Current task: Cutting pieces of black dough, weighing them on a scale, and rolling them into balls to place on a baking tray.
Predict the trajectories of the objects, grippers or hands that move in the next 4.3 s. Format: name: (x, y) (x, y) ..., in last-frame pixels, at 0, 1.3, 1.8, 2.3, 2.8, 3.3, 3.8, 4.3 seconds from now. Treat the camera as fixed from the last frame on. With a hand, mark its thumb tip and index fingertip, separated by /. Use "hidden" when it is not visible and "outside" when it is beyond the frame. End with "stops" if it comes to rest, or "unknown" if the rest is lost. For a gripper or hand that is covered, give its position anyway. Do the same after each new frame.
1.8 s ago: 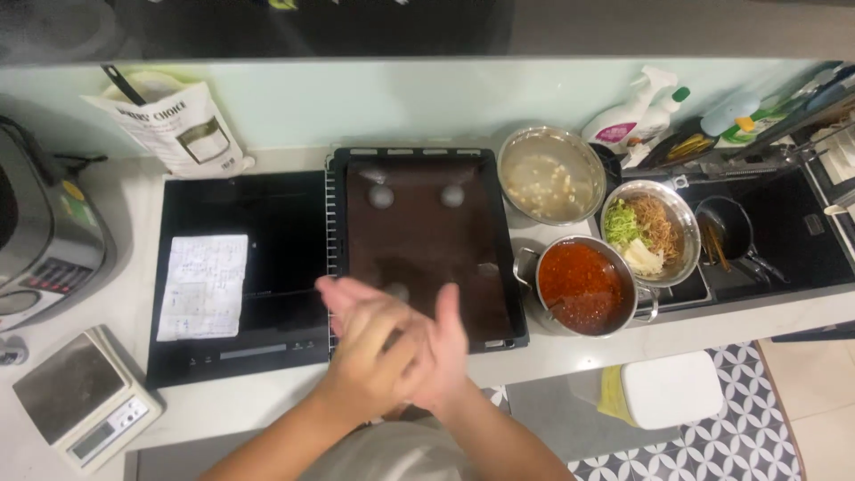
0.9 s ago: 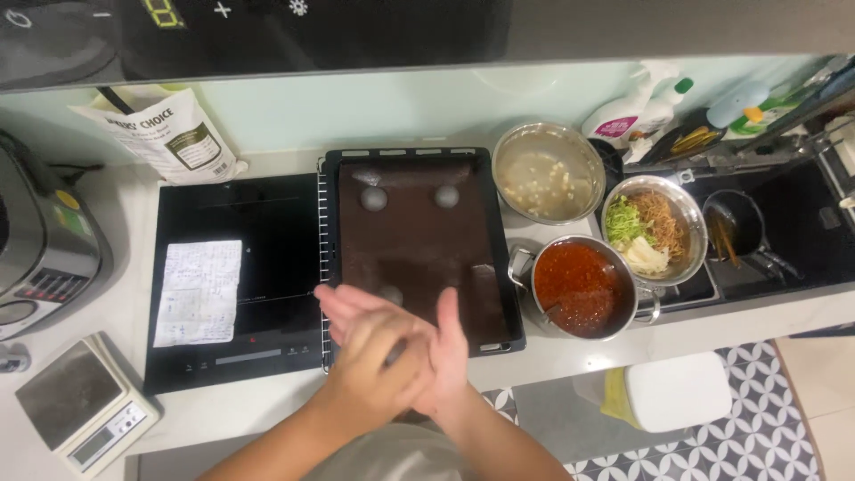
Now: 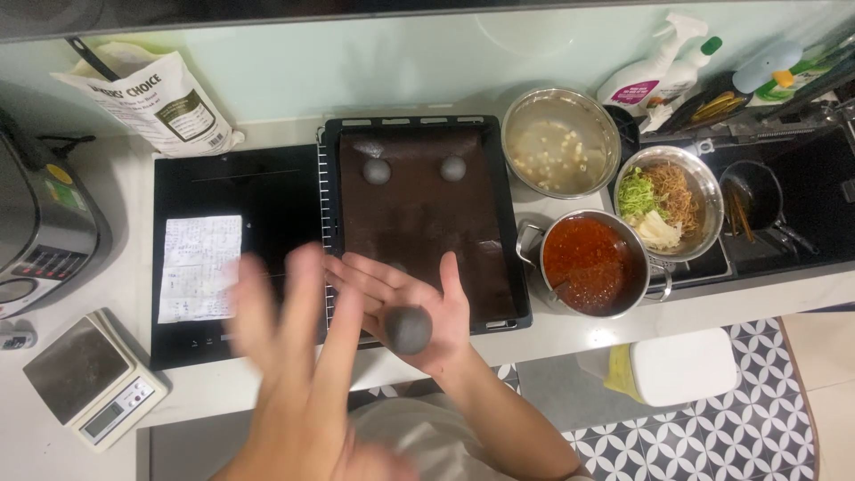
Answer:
black dough ball: (407, 329) hidden hidden (399, 345) hidden hidden hidden hidden
left hand: (401, 407)/(346, 312) (434, 366)/(428, 338) (450, 382)/(443, 355) (434, 373)/(429, 355) (424, 359)/(418, 342) (425, 362)/(411, 348) (421, 374)/(417, 354) (450, 384)/(444, 358)
right hand: (459, 244)/(351, 256) (461, 260)/(338, 271) (453, 263)/(327, 271) (451, 267)/(325, 276) (443, 237)/(314, 250) (430, 268)/(298, 283) (451, 258)/(321, 270) (446, 266)/(325, 271)

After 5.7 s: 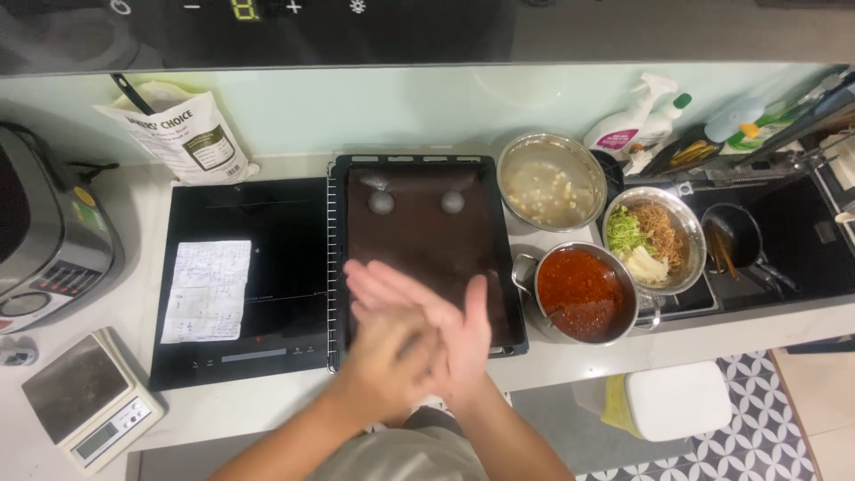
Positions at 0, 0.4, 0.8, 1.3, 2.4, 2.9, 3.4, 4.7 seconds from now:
black dough ball: (410, 347) hidden hidden hidden (425, 374) (407, 342) (433, 362) (475, 292)
left hand: (442, 353)/(437, 338) (450, 367)/(446, 353) (455, 383)/(449, 362) (446, 383)/(444, 355) (454, 378)/(450, 352) (439, 352)/(432, 322) (456, 379)/(459, 337) outside
right hand: (483, 274)/(367, 269) (465, 280)/(348, 281) (473, 277)/(358, 277) (463, 286)/(353, 286) (487, 277)/(370, 279) (452, 277)/(345, 286) (489, 294)/(408, 302) (113, 386)/(93, 418)

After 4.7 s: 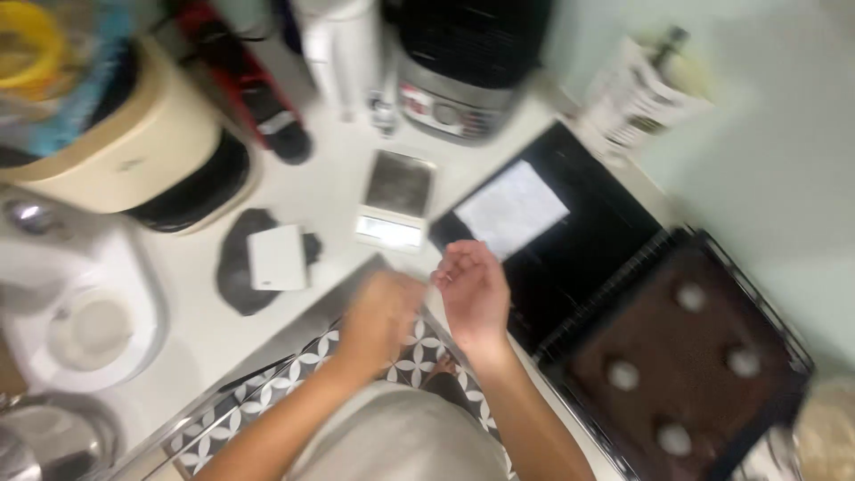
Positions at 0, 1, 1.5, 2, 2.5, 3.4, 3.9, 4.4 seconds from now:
black dough piece: (311, 247) (291, 242) (325, 206) (391, 189) stops
white dough scraper: (277, 258) (244, 231) (275, 198) (253, 240) (242, 219) (376, 167) (370, 162) (213, 218)
left hand: (411, 304)/(417, 292) (256, 234)/(245, 229) (281, 200)/(271, 202) (261, 239)/(258, 246) (249, 220)/(240, 219) (375, 180)/(366, 171) (373, 166)/(358, 151) (219, 210)/(205, 214)
right hand: (485, 246)/(460, 253) (287, 248)/(273, 218) (301, 206)/(299, 178) (288, 212)/(270, 201) (287, 231)/(285, 219) (389, 191)/(398, 174) (395, 193)/(402, 183) (275, 262)/(267, 225)

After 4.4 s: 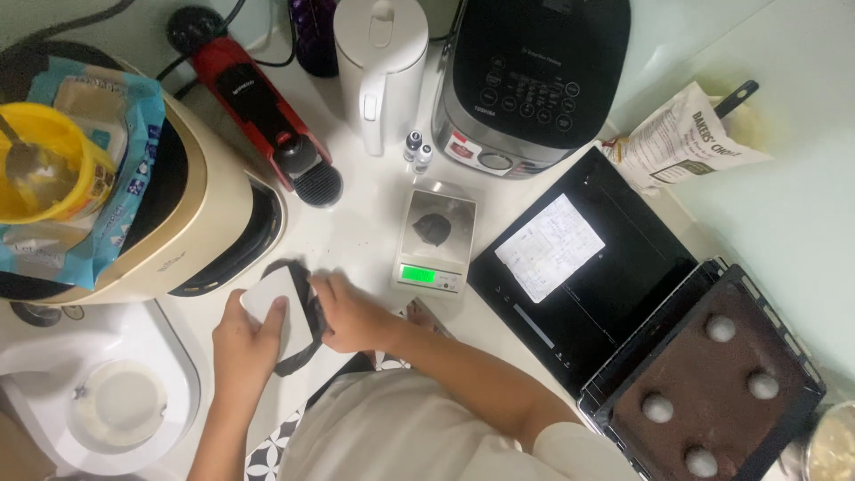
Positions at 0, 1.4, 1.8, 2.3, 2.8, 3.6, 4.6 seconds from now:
black dough piece: (432, 228) (436, 234) (439, 271) (446, 338) (460, 388) (461, 329) hidden
white dough scraper: (277, 311) (294, 324) stops
left hand: (282, 301)/(262, 300) (463, 247)/(465, 225) (517, 361)/(525, 341) (481, 376)/(504, 372) (498, 434)/(516, 424) (539, 412)/(547, 408) (527, 358)/(533, 368)
right hand: (330, 331)/(318, 293) (474, 246)/(478, 220) (548, 251)/(431, 229) (571, 333)/(435, 283) (608, 323)/(453, 266) (594, 311)/(452, 273) (568, 319)/(423, 273)

